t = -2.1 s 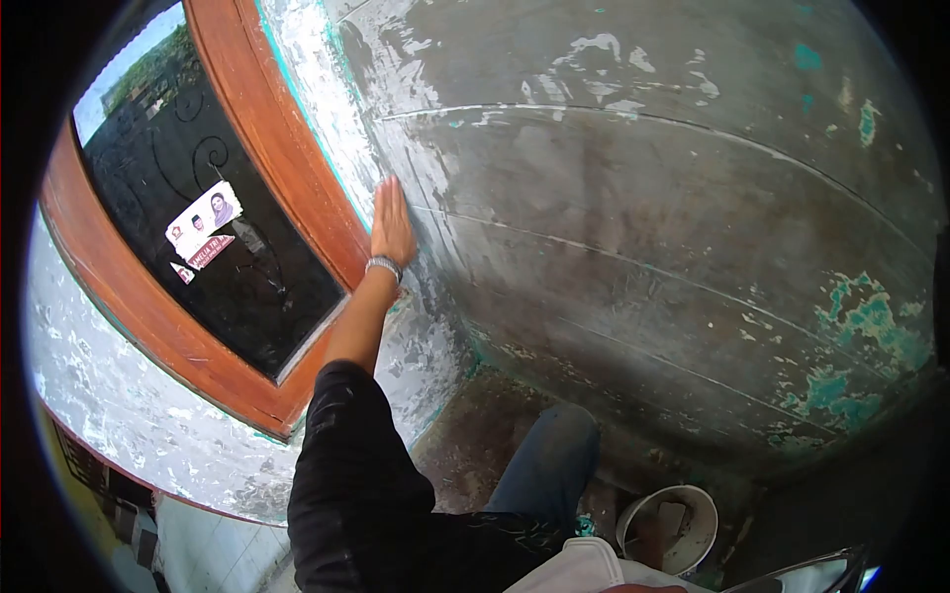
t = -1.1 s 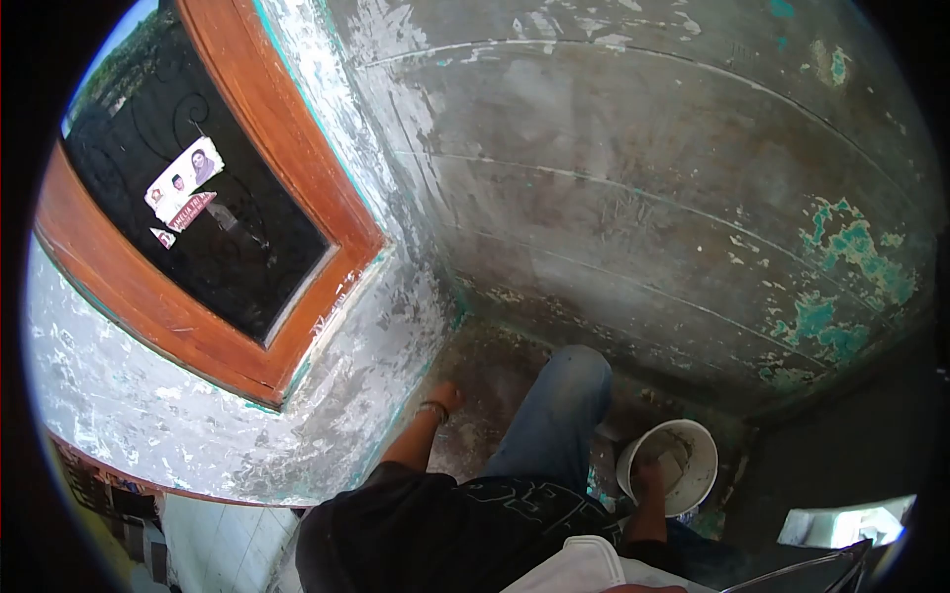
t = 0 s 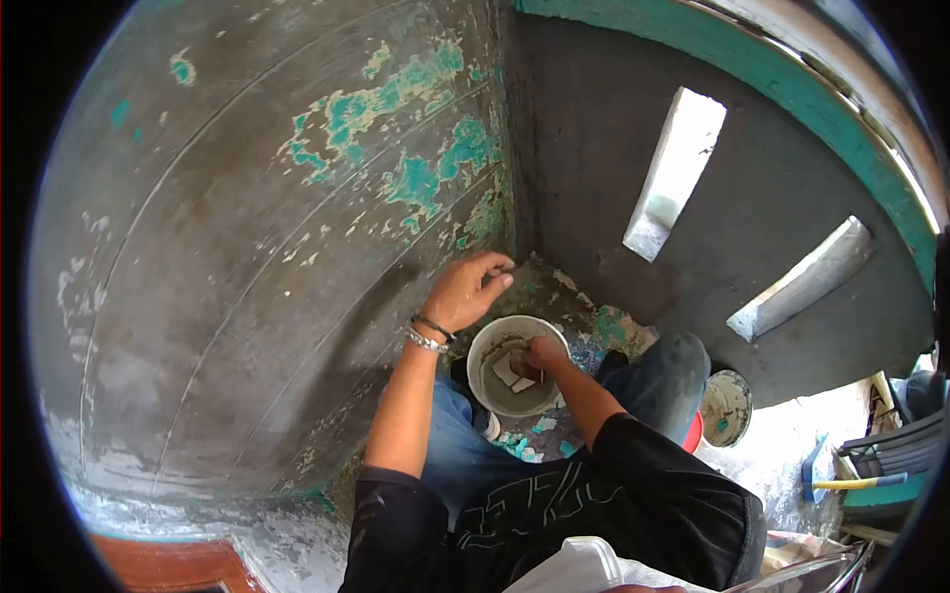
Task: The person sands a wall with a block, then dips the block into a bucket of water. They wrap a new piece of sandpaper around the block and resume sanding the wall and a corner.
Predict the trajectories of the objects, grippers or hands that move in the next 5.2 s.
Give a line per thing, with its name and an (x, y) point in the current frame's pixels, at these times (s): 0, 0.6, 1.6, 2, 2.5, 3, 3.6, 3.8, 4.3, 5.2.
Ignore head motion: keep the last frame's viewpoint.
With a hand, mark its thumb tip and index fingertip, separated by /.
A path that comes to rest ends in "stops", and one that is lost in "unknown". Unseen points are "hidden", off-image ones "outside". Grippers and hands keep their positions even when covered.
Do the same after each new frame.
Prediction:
purple sanding block with red sandpaper: (524, 363) hidden (516, 328) (514, 345) (501, 386) (518, 393) stops
white-faced wooden block: hidden hidden (490, 348) (490, 348) hidden hidden hidden hidden hidden (547, 339)
left hand: (504, 278)/(503, 264) (542, 271)/(540, 253) (487, 277)/(486, 275) (489, 300)/(484, 282) (469, 290)/(464, 267) (469, 293)/(463, 271) (472, 294)/(466, 273) (470, 294)/(464, 273) (473, 293)/(467, 273) (506, 334)/(500, 329)
right hand: (520, 357)/(526, 350) (513, 381)/(511, 378) (534, 325)/(508, 328) (518, 353)/(507, 341) (513, 393)/(508, 388) (523, 401)/(522, 394) (525, 366)/(526, 359) (523, 373)/(529, 360) (525, 381)/(525, 372) (529, 324)/(529, 324)

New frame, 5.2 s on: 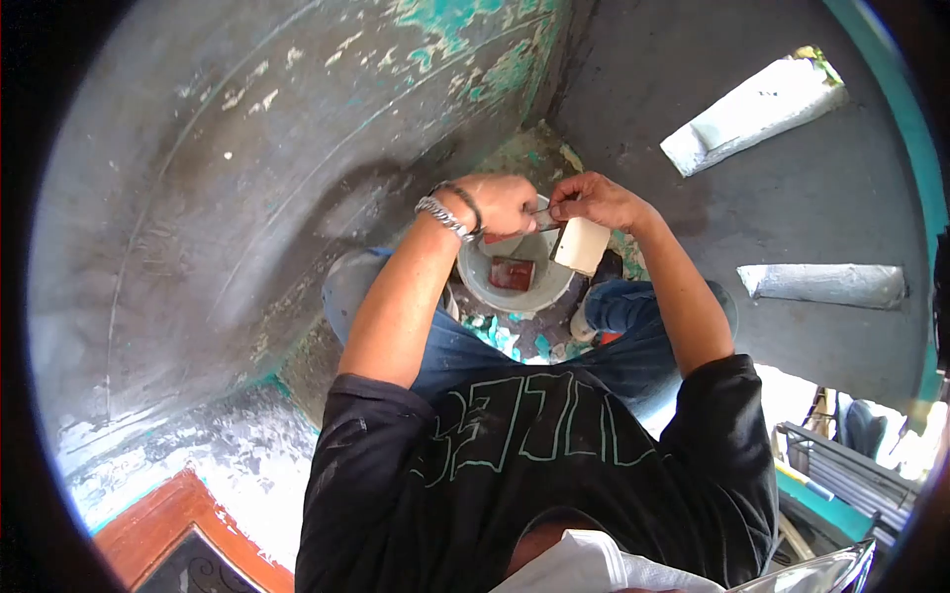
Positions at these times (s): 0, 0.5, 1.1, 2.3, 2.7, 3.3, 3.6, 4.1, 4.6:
white-faced wooden block: (580, 245) (569, 226) (569, 233) (585, 219) (578, 223) (577, 225) (577, 217) (576, 206) (528, 192)
worn paint-stained red sandpaper: (545, 219) (524, 196) (523, 180) (523, 187) (516, 192) (518, 204) (521, 205) (512, 161) (503, 125)
left hand: (526, 224)/(516, 214) (535, 201)/(531, 187) (527, 182)/(522, 168) (520, 181)/(525, 150) (525, 186)/(526, 162) (511, 183)/(522, 166) (508, 189)/(522, 167) (497, 156)/(505, 134) (484, 116)/(490, 97)
right hand: (554, 215)/(552, 215) (547, 184)/(540, 178) (543, 194)/(540, 196) (561, 184)/(556, 182) (552, 189)/(549, 186) (549, 191)/(539, 186) unknown

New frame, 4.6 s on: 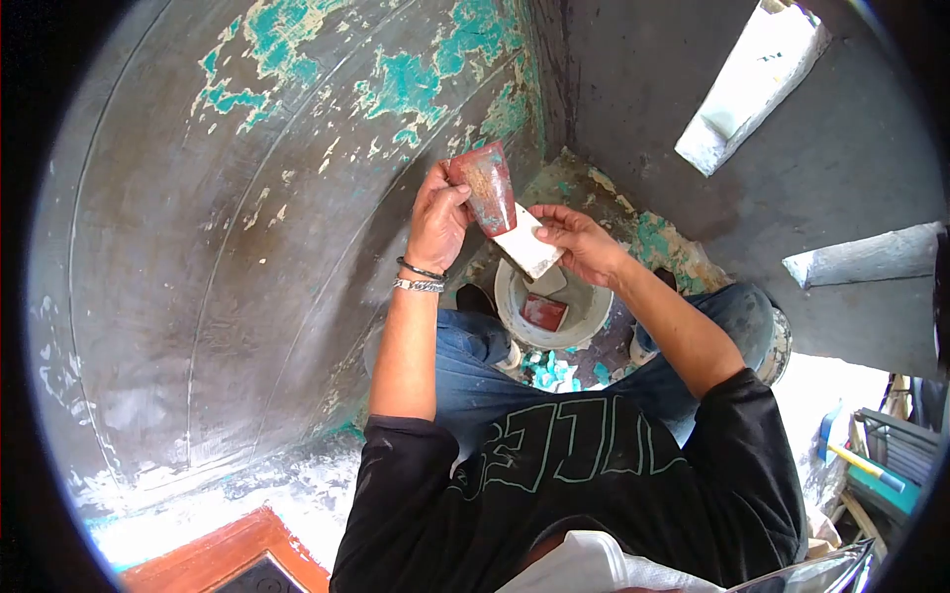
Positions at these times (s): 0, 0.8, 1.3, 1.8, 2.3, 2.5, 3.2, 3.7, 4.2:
white-faced wooden block: (528, 243) (530, 307) stops
dark red sandpaper sheet: hidden hidden hidden hidden (546, 282) (544, 279) (549, 263) (554, 259) (538, 260)
left hand: (465, 185)/(469, 162) (483, 190)/(481, 168) (466, 179)/(460, 154) (469, 178)/(464, 158) (483, 197)/(494, 182) (530, 259)/(519, 260) (536, 265)/(528, 272) (534, 266)/(526, 280) (540, 258)/(541, 260)
right hand: (537, 227)/(527, 218) (542, 293)/(541, 289) (561, 291)/(564, 287) (565, 289)/(563, 279) (552, 263)/(547, 261) (559, 259)/(548, 250) (574, 236)/(561, 227) (561, 224)/(565, 231) (540, 225)/(542, 227)

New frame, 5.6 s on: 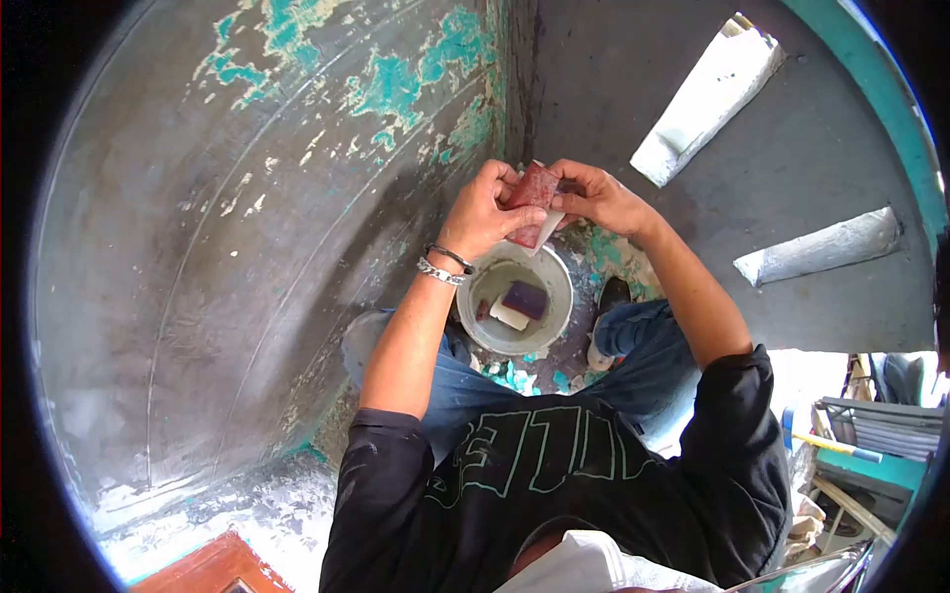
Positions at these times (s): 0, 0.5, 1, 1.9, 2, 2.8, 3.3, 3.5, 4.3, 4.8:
dark red sandpaper sheet: (531, 203) (510, 193) (516, 189) (537, 168) (545, 176) (548, 185) (542, 204) (547, 197) (535, 184) (533, 184)
white and purple sanding pad: (543, 225) (515, 218) (528, 215) (553, 191) (561, 197) (553, 174) (558, 219) (560, 213) (542, 151) (532, 146)
left hand: (538, 214)/(516, 180) (517, 206)/(492, 176) (502, 185)/(499, 177) (533, 173)/(527, 172) (539, 179)/(535, 173) (537, 181)/(534, 162) (529, 184)/(538, 179) (535, 186)/(539, 171) (521, 173)/(509, 162) (515, 168)/(495, 158)
right hand: (553, 198)/(538, 184) (533, 193)/(519, 182) (538, 182)/(531, 176) (552, 152)/(562, 152) (562, 159)/(576, 159) (566, 189)/(581, 172) (568, 197)/(569, 175) (570, 192)/(573, 172) (558, 192)/(565, 165) (563, 181)/(571, 165)

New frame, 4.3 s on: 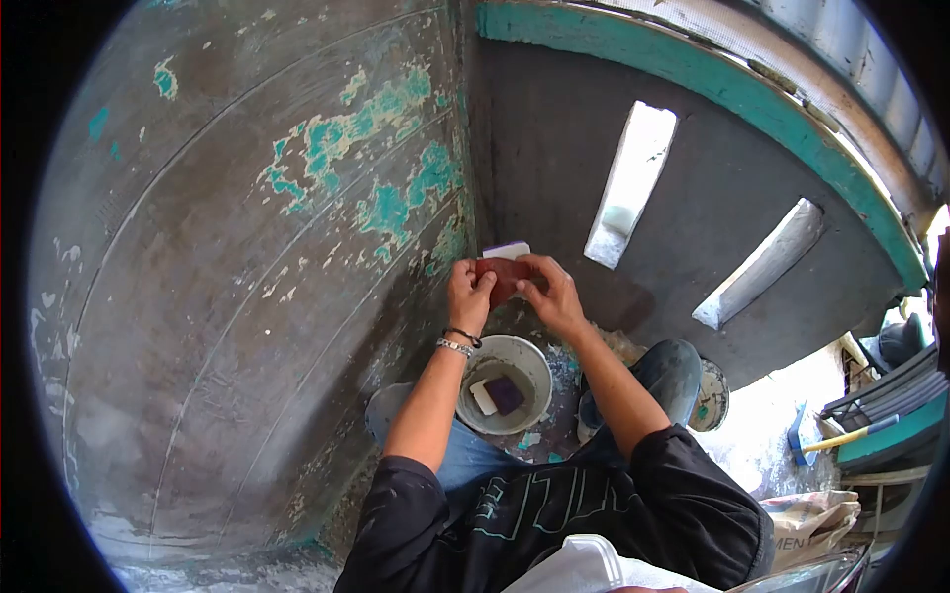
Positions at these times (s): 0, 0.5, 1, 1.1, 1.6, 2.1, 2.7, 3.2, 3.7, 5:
dark red sandpaper sheet: (502, 279) (501, 279) (518, 277) (520, 279) (530, 285) (538, 288) (538, 292) (524, 281) (524, 278) (518, 274)
white and purple sanding pad: (506, 255) (498, 251) (501, 256) (502, 259) (520, 274) (531, 280) (534, 287) (522, 280) stops
left hand: (491, 273)/(481, 265) (486, 269)/(470, 263) (501, 278)/(492, 249) (504, 280)/(496, 252) (516, 284)/(510, 258) (527, 294)/(517, 271) (533, 298)/(524, 279) (513, 278)/(504, 280) (510, 282)/(493, 270) (486, 263)/(494, 264)
right hand: (520, 281)/(522, 259) (522, 272)/(527, 260) (530, 258)/(536, 241) (533, 255)/(537, 237) (539, 254)/(538, 245) (546, 254)/(548, 249) (548, 256)/(549, 250) (541, 261)/(536, 263) (543, 266)/(540, 260) (546, 269)/(512, 252)

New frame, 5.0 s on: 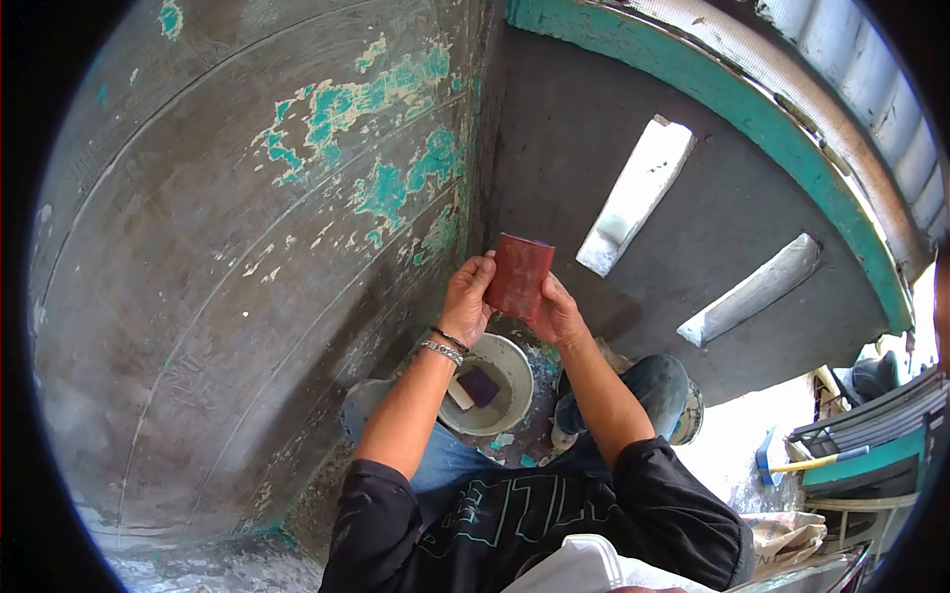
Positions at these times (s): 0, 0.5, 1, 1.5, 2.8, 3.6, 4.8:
white plastic bucket: (482, 384) (482, 384) (482, 384) (482, 384) (482, 384) (481, 402) (480, 364)
dark red sandpaper sheet: (520, 276) (495, 267) (496, 241) (487, 114) (488, 87) (480, 267) (482, 178)
white and purple sanding pad: (520, 276) (495, 267) (493, 248) (494, 115) (496, 85) (480, 267) (481, 182)
left hand: (486, 260)/(494, 262) (466, 256)/(486, 256) (479, 292)/(472, 289) (462, 289)/(449, 280) (472, 318)/(462, 306) (443, 365)/(429, 354) (439, 334)/(429, 335)
right hand: (551, 275)/(514, 252) (519, 257)/(493, 235) (503, 221)/(497, 227) (486, 119)/(496, 119) (485, 85)/(502, 80) (495, 250)/(476, 256) (492, 165)/(485, 173)

